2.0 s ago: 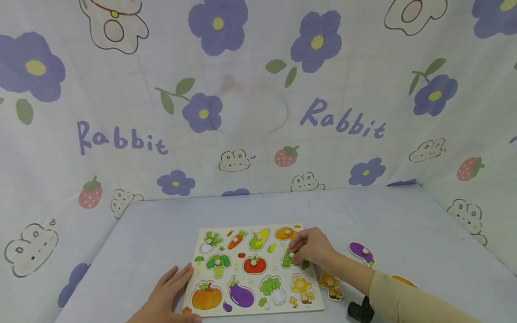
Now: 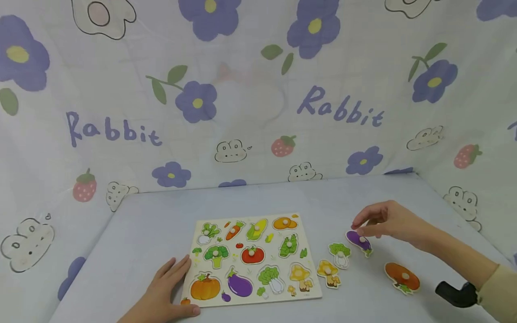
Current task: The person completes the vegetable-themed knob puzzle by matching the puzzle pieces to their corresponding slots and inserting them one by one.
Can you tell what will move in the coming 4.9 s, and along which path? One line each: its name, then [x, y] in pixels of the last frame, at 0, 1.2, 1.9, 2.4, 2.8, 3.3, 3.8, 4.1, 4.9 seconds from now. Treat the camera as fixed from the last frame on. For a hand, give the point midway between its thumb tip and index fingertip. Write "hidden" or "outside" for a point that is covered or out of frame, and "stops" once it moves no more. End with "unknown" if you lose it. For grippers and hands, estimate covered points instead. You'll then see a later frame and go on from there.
orange pumpkin puzzle piece: [402, 277] [403, 277] [403, 277] [403, 278] [401, 271] [393, 262] [383, 259] [369, 253] [292, 260]
right hand: [351, 223] [397, 262] [396, 265] [396, 264] [395, 260] [387, 252] [377, 249] [363, 244] [291, 249]

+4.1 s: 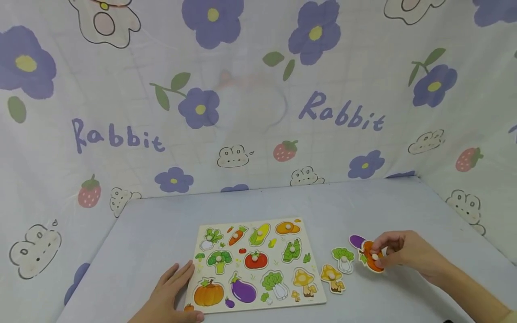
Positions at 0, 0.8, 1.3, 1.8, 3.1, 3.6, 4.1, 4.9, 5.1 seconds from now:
orange pumpkin puzzle piece: [372, 257] [296, 264] [243, 278] [227, 287] [210, 291] stops
right hand: [367, 247] [295, 253] [248, 266] [233, 276] [219, 276] [214, 279] [213, 279] [247, 255] [278, 242]

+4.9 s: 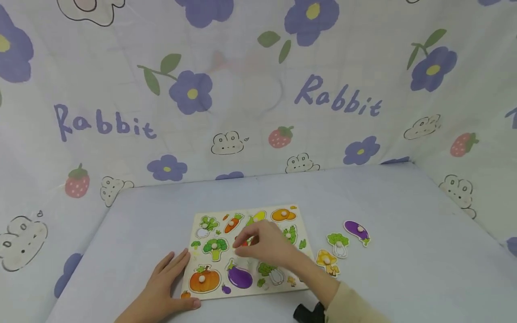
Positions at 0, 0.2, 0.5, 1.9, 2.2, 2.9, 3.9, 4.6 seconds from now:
purple eggplant puzzle piece: [357, 231] [357, 231] [357, 231] [358, 230] [358, 230] [358, 225] [353, 221] [328, 222]
right hand: [243, 243] [274, 231] [336, 220] [356, 224] [354, 224] [356, 220] [352, 216] [326, 217]

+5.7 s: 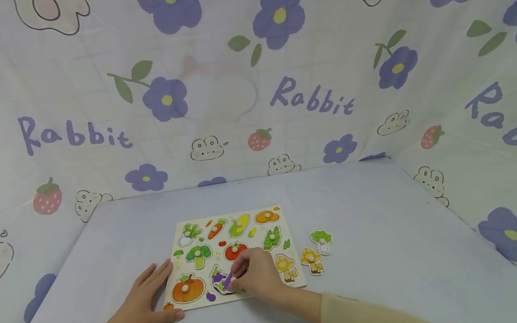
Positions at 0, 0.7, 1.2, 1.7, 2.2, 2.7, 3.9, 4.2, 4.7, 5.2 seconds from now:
right hand: [237, 269] [238, 270] [229, 271] [232, 270] [230, 270] [227, 271] [325, 228] [324, 227] [321, 232] [320, 234]

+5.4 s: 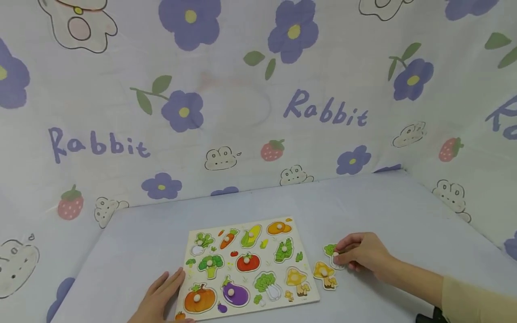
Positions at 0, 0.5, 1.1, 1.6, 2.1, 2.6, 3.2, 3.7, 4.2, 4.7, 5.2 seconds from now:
green and white cabbage puzzle piece: [334, 255] [334, 255] [333, 249] [302, 260] [271, 283] [266, 286] stops
right hand: [332, 246] [331, 246] [329, 240] [300, 250] [273, 270] [267, 274] [269, 274] [291, 244] [316, 248] [319, 258] [319, 261]

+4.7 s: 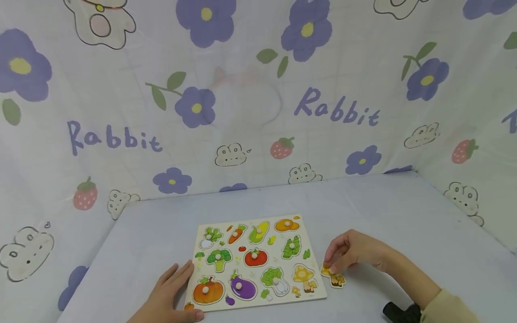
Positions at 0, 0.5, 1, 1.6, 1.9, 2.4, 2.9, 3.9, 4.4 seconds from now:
yellow mushroom puzzle piece: [333, 274] [333, 273] [332, 274] [331, 267] [329, 264] [319, 270] [306, 277] stops
right hand: [327, 256] [327, 259] [328, 259] [327, 254] [324, 251] [316, 257] [305, 264] stops

